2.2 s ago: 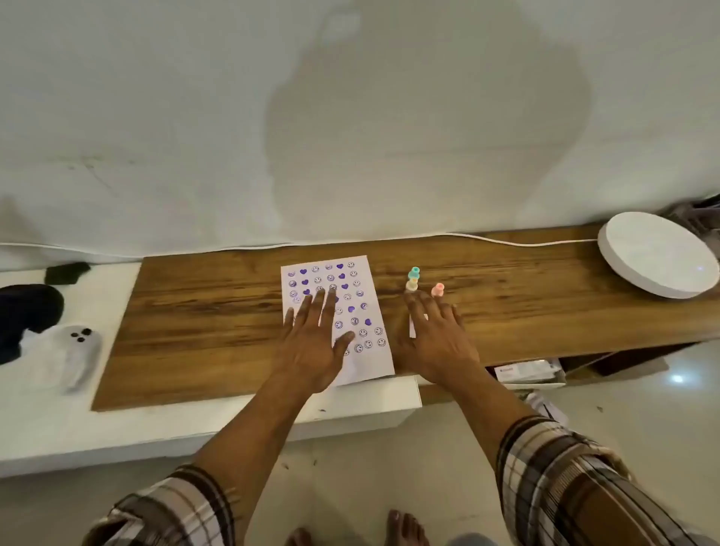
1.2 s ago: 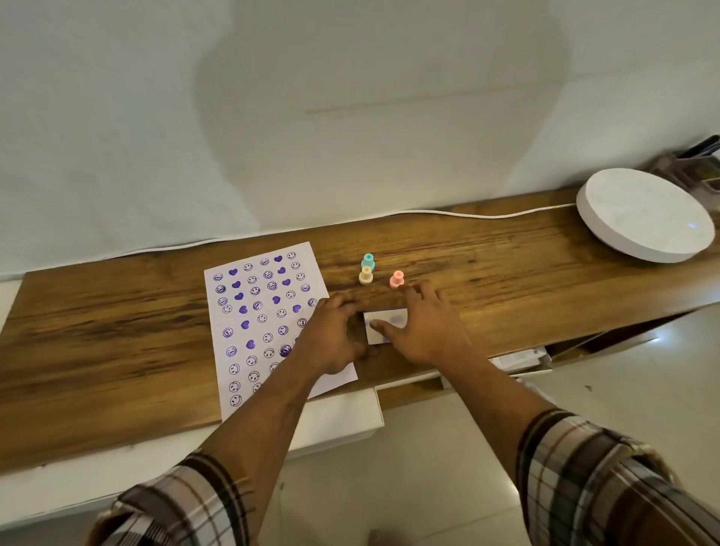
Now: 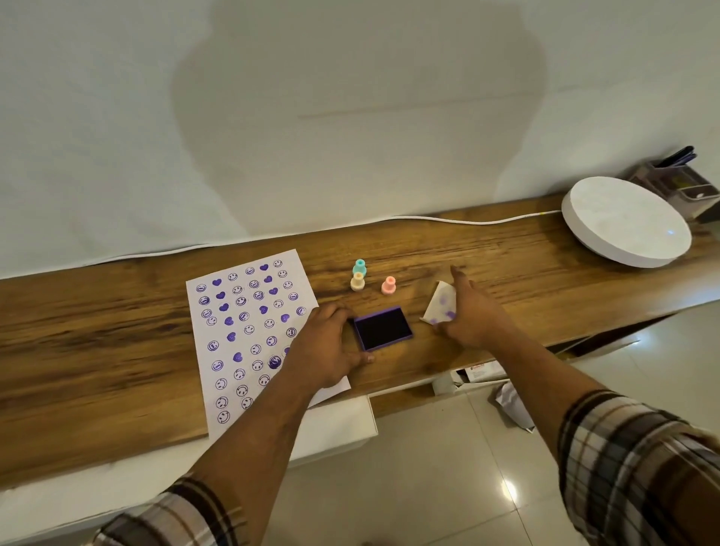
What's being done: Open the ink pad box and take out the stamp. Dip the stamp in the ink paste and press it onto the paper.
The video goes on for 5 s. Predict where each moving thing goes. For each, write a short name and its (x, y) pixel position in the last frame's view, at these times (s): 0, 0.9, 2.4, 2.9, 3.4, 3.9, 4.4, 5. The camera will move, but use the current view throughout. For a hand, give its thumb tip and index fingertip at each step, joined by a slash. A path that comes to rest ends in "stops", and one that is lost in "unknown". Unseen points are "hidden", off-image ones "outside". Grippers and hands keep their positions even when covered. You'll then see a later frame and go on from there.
small pink stamp: (389, 284) (401, 293) (394, 304) (387, 316) (383, 320) (307, 354) (280, 378) (283, 382)
pink stamp cap: (388, 289) (393, 293) (362, 315) (342, 302) (344, 303) (201, 317) (190, 336) (191, 337)
left hand: (374, 355)/(355, 309) (384, 326)/(368, 282) (357, 313)/(367, 311) (345, 302)/(344, 298) (346, 305)/(344, 299) (205, 325)/(205, 320) (193, 338)/(192, 333) (195, 341)/(191, 334)
right hand: (434, 327)/(458, 265) (402, 296)/(412, 291) (395, 306)/(401, 295) (390, 317)/(391, 301) (383, 329)/(388, 313) (301, 363)/(304, 342) (278, 381)/(283, 363) (279, 388)/(282, 370)

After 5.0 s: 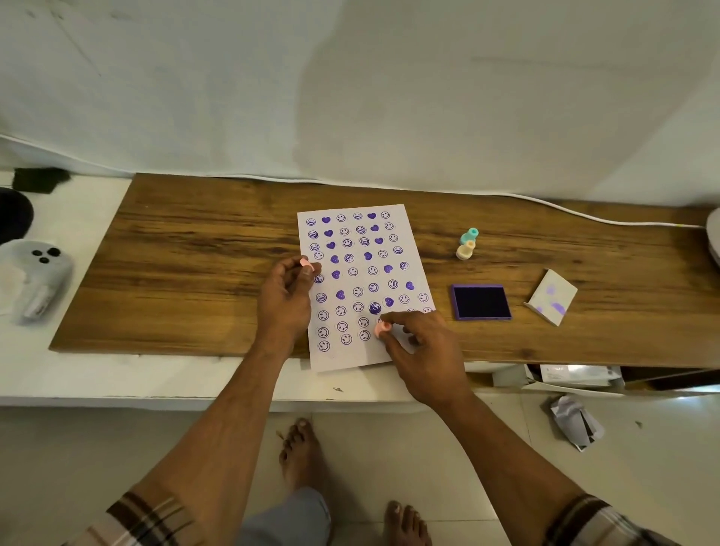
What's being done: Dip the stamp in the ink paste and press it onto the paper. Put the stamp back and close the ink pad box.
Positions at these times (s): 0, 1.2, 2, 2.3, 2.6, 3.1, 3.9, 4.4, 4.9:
white ink pad lid with purple smudges: (552, 297) (552, 297) (552, 297) (552, 297) (552, 297) (552, 296) (550, 295) (508, 298) (474, 297)
small pink stamp: (382, 328) (461, 282) (449, 287) (449, 286) (446, 291) (507, 255) (499, 257) stops
pink stamp cap: (306, 263) (331, 258) (429, 284) (434, 285) (433, 290) (501, 260) (496, 263) stops
left hand: (309, 268)/(306, 261) (334, 267)/(332, 253) (431, 291)/(425, 273) (434, 292)/(430, 274) (433, 299)/(429, 280) (458, 340)/(447, 301) (469, 331)/(449, 278) (465, 335)/(447, 276) (468, 338)/(439, 270)
right hand: (380, 332)/(385, 316) (458, 282)/(465, 278) (450, 291)/(461, 277) (451, 291)/(461, 275) (447, 295)/(458, 283) (509, 254)/(512, 243) (538, 314)/(561, 257) (484, 290)/(550, 271) (448, 288)/(513, 271)

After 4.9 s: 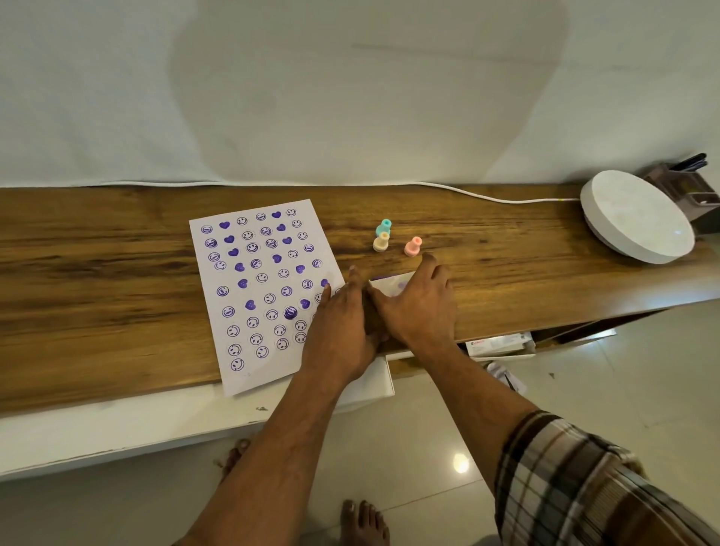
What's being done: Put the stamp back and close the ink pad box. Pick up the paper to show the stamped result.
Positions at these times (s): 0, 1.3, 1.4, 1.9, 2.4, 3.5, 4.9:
white paper with purple stamp prints: (272, 292) (269, 285) (268, 286) (265, 289) (271, 254) hidden hidden
left hand: (391, 330)/(355, 266) (273, 284)/(239, 248) (246, 287)/(212, 256) (207, 286)/(212, 269) (191, 245)/(203, 234) unknown
right hand: (367, 283)/(426, 257) (325, 289)/(343, 260) (319, 300)/(339, 265) (328, 307)/(345, 273) (369, 272)/(368, 259) unknown

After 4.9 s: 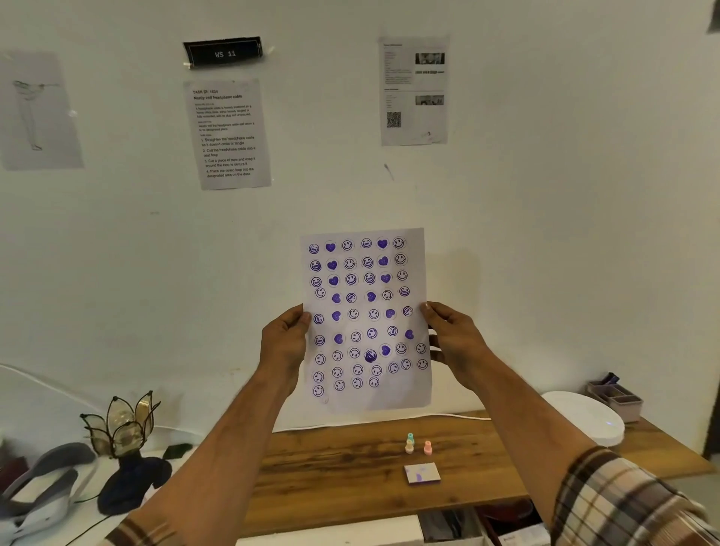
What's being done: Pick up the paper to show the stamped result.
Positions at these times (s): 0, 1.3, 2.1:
white paper with purple stamp prints: (366, 321) (350, 460) (349, 475)
left hand: (309, 318)/(305, 309) (316, 458)/(319, 453) (318, 478)/(317, 474)
right hand: (423, 307)/(413, 307) (382, 446)/(380, 449) (373, 449)/(381, 451)

